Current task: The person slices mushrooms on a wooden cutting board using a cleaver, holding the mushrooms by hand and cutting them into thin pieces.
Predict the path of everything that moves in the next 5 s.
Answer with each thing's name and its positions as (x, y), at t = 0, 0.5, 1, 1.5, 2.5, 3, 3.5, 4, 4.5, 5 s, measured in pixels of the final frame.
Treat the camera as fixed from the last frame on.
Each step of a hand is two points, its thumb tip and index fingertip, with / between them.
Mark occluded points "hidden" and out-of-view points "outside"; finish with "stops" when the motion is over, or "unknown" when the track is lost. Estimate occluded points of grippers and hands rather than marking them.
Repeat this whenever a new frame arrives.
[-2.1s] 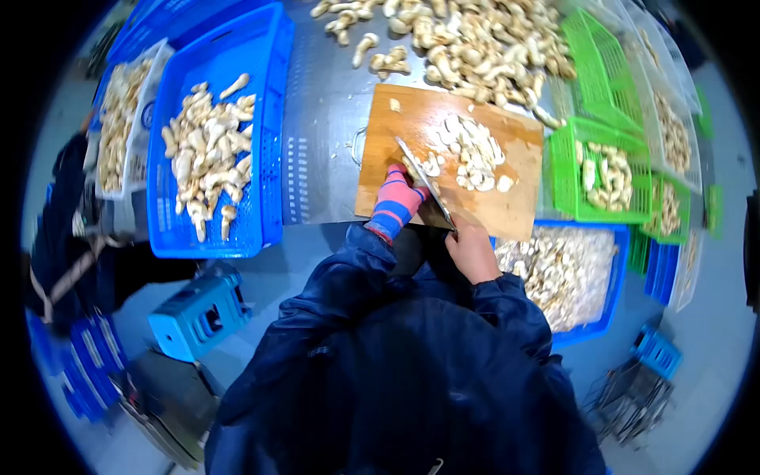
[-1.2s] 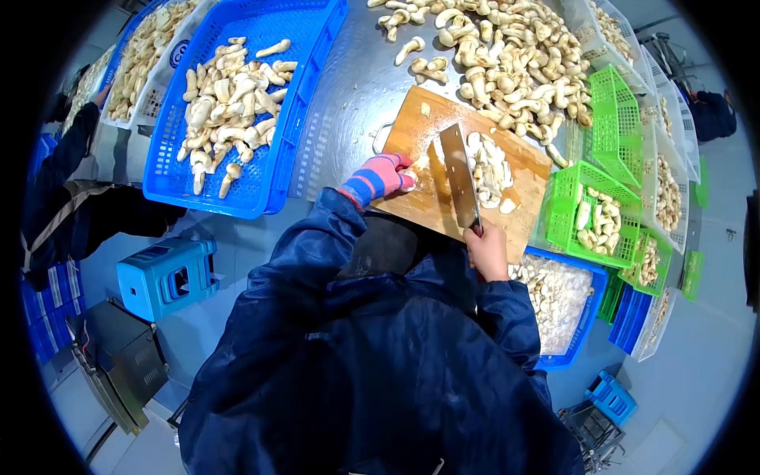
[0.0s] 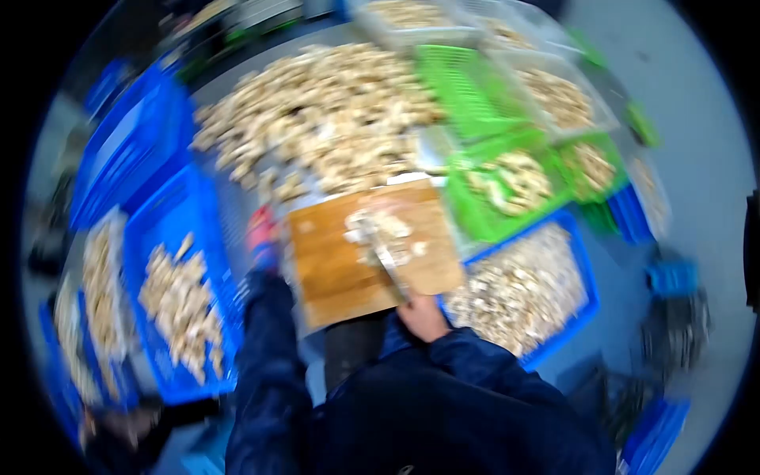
steel cleaver: (384, 255) (385, 257) (382, 258) (375, 257) (337, 260) (351, 293) (344, 289) (349, 293) (354, 297) (341, 255)
pale mushroom: (293, 182) (290, 170) (278, 179) (332, 265) (323, 286) (329, 280) (331, 285) (332, 283) (331, 280) (324, 286)
left hand: (279, 222)/(270, 214) (300, 187)/(300, 175) (287, 180)/(283, 174) (337, 273)/(326, 262) (334, 302)/(316, 285) (346, 291)/(332, 286) (345, 290)/(332, 286) (342, 290)/(327, 287) (344, 289)/(327, 286) (325, 299)/(315, 288)
right hand: (403, 303)/(403, 290) (404, 301)/(406, 297) (402, 303)/(403, 297) (401, 301)/(400, 288) (368, 298)/(369, 292) (385, 324)/(386, 317) (385, 324)/(387, 320) (387, 331)/(387, 324) (392, 343)/(387, 329) (376, 292)/(378, 297)

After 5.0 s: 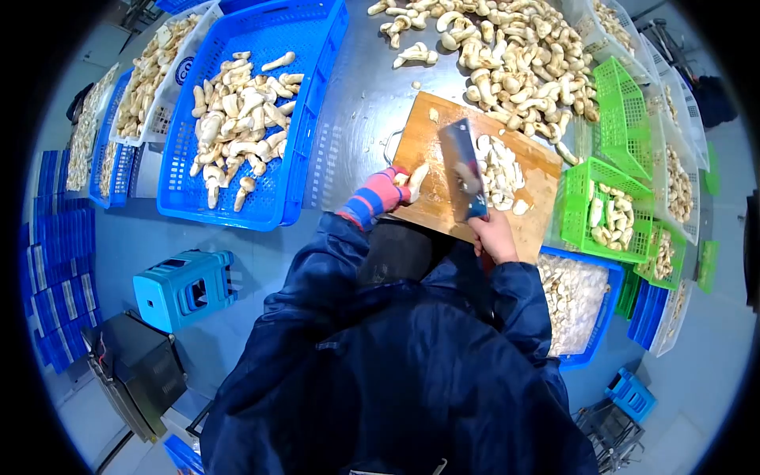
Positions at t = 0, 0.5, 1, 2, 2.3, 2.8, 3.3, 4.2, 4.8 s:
steel cleaver: (462, 164) (464, 196) (469, 164) (595, 135) (577, 114) (513, 84) (494, 92) (497, 195) (473, 202)
pale mushroom: (417, 180) (427, 173) (371, 144) hidden hidden hidden hidden hidden hidden
curved pale mushroom: hidden hidden hidden hidden hidden hidden (461, 138) (423, 184) (438, 184)
heap of whole mushrooms: (522, 83) (522, 83) (522, 83) (522, 83) (524, 85) (460, 73) (449, 67) stops
left hand: (416, 194)/(407, 176) (419, 186)/(417, 170) (366, 153)/(365, 137) (444, 85)/(422, 69) (425, 54)/(403, 48) (407, 53)/(405, 45) (416, 83)/(411, 68) (419, 165)/(416, 157) (444, 177)/(420, 162)
right hand: (471, 220)/(470, 225) (479, 255)/(480, 262) (477, 217)/(480, 227) (576, 160)/(576, 163) (571, 144)/(569, 147) (536, 121)/(530, 117) (511, 144)/(509, 131) (497, 257)/(496, 261) (472, 262)/(474, 258)

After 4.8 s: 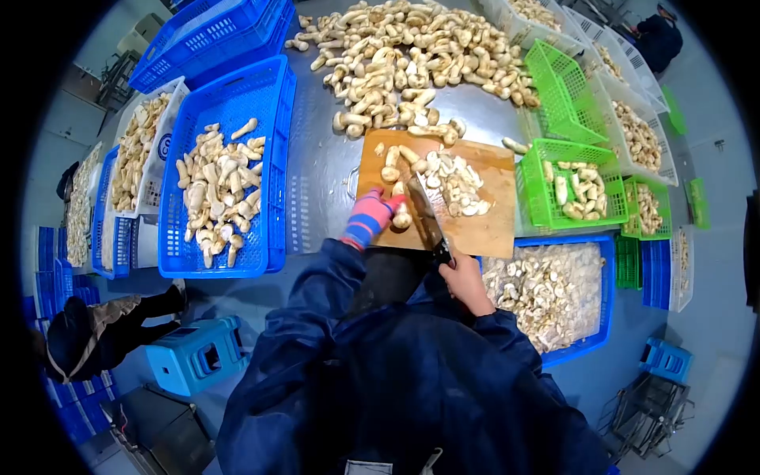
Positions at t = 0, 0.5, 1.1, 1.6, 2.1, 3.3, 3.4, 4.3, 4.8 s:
steel cleaver: (430, 211) (437, 219) (413, 215) (403, 223) (408, 239) (414, 205) (421, 207) (419, 210) (411, 216)
curved pale mushroom: (400, 207) (401, 208) (395, 217) (388, 218) (387, 216) (389, 217) (378, 214) (370, 211) (385, 218)
small round-capped mushroom: (391, 165) (391, 165) (391, 165) (391, 165) (391, 165) (391, 165) (391, 165) (394, 208) (396, 210)
left hand: (401, 198)/(380, 191) (398, 230)/(395, 198) (398, 230)/(384, 213) (399, 230)/(384, 218) (380, 219)/(390, 219) (388, 230)/(387, 218) (377, 225)/(382, 212) (386, 210)/(391, 211) (401, 225)/(387, 212)
right hand: (443, 266)/(446, 262) (465, 268)/(466, 263) (437, 264)/(434, 251) (432, 269)/(430, 249) (443, 298)/(446, 270) (439, 260)/(438, 252) (444, 263)/(444, 256) (438, 266)/(438, 261) (435, 275)/(433, 259)

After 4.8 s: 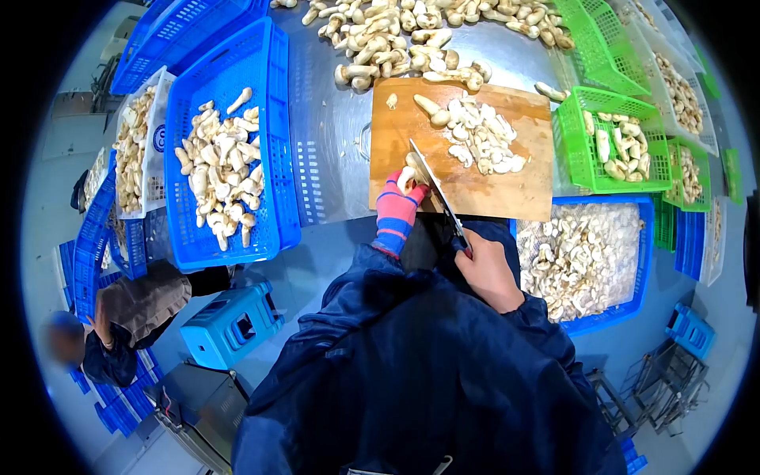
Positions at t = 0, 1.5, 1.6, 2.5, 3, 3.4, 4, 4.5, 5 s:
steel cleaver: (433, 182) (445, 155) (461, 157) (461, 177) (438, 143) (420, 172) (426, 188) (425, 187) (443, 148)
curved pale mushroom: (405, 179) (309, 161) (232, 164) hidden hidden hidden hidden hidden hidden
small round-capped mushroom: (417, 170) (318, 156) (237, 155) hidden hidden hidden hidden hidden hidden
pale mushroom: (432, 110) (432, 110) (432, 110) (419, 169) (413, 169) (406, 169) (406, 168) (407, 169) (387, 169)
left hand: (424, 188)/(407, 173) (312, 171)/(305, 156) (245, 159)/(231, 152) (406, 182)/(411, 161) (409, 179)/(406, 162) (419, 185)/(397, 172) (420, 181)/(395, 171) (421, 181)/(396, 171) (381, 182)/(389, 157)
right hand: (463, 252)/(460, 231) (473, 205)/(478, 205) (486, 215)/(488, 219) (489, 242)/(488, 237) (462, 199)/(465, 195) (451, 228)/(453, 222) (459, 248)/(457, 232) (458, 247)/(458, 232) (465, 199)/(469, 202)

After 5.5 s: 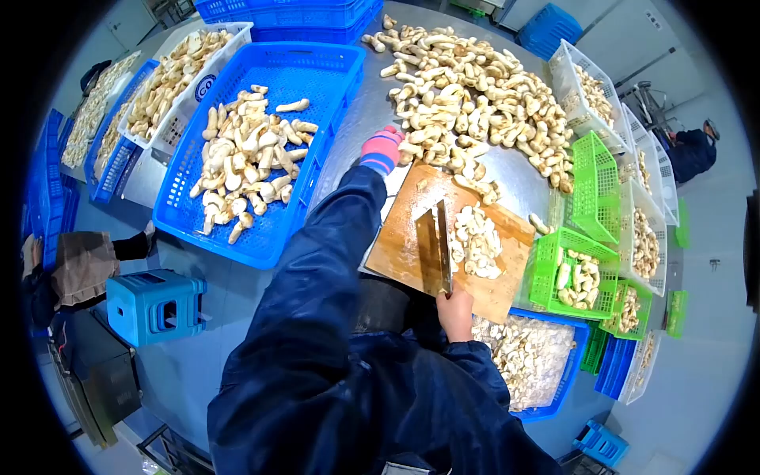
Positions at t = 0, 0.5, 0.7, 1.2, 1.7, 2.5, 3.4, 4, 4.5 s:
steel cleaver: (444, 243) (452, 247) (442, 256) (439, 253) (437, 254) (434, 255) (424, 271) (424, 262) (424, 250)
thick pale mushroom: (408, 147) (423, 233) (415, 239) (419, 236) (417, 245) (406, 246) stops
left hand: (400, 153)/(403, 139) (423, 236)/(414, 216) (412, 257)/(406, 235) (411, 256)/(409, 235) (419, 271)/(415, 241) (412, 262)/(402, 252) (397, 259)/(387, 242) (409, 257)/(394, 244) (409, 260)/(392, 242)
right hand: (444, 292)/(449, 281) (450, 298)/(452, 297) (450, 309)/(453, 308) (445, 300)/(448, 298) (437, 305)/(438, 307) (436, 312)/(436, 309) (443, 329)/(447, 314) (445, 317)/(445, 306) (438, 303)/(439, 296)

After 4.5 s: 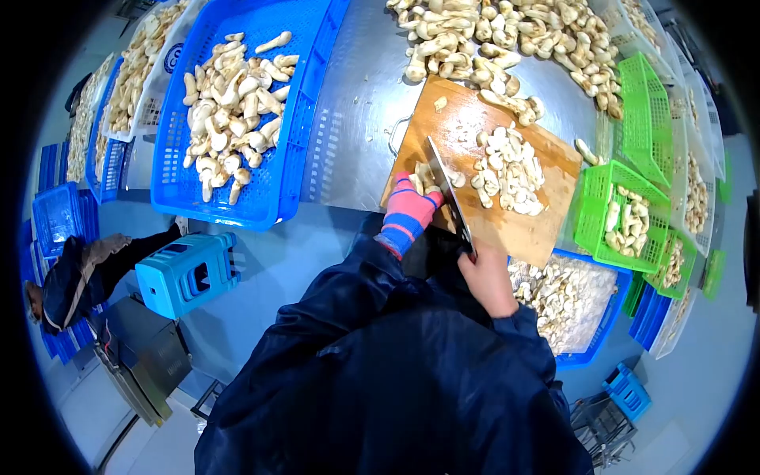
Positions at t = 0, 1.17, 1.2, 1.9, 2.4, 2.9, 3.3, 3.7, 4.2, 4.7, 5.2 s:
steel cleaver: (446, 186) (478, 177) (477, 178) (481, 180) (471, 192) (472, 172) (443, 186) (441, 190) (450, 220) (481, 179) (482, 181)
pale mushroom: (417, 182) (273, 141) (263, 127) hidden hidden hidden hidden hidden hidden hidden hidden
thick pale mushroom: (426, 178) (288, 135) (274, 122) hidden hidden hidden hidden hidden hidden hidden hidden
tapered pale mushroom: (417, 67) (417, 67) (417, 67) (415, 80) (432, 168) (433, 179) (424, 181) (420, 180) (420, 178) (417, 183) (452, 56)
left hand: (432, 195)/(411, 175) (276, 155)/(278, 129) (263, 144)/(260, 118) (407, 89)/(405, 87) (415, 176)/(425, 159) (423, 185)/(433, 183) (432, 205)/(416, 173) (431, 201)/(409, 174) (432, 192)/(415, 176) (405, 206)/(417, 175) (461, 69)/(459, 48)
right hand: (466, 254)/(467, 243) (479, 239)/(481, 238) (478, 241)/(481, 235) (478, 241)/(480, 231) (484, 258)/(486, 257) (473, 239)/(473, 242) (455, 251)/(457, 249) (455, 255)/(457, 250) (479, 289)/(482, 281) (482, 239)/(483, 238) (479, 245)/(481, 234)

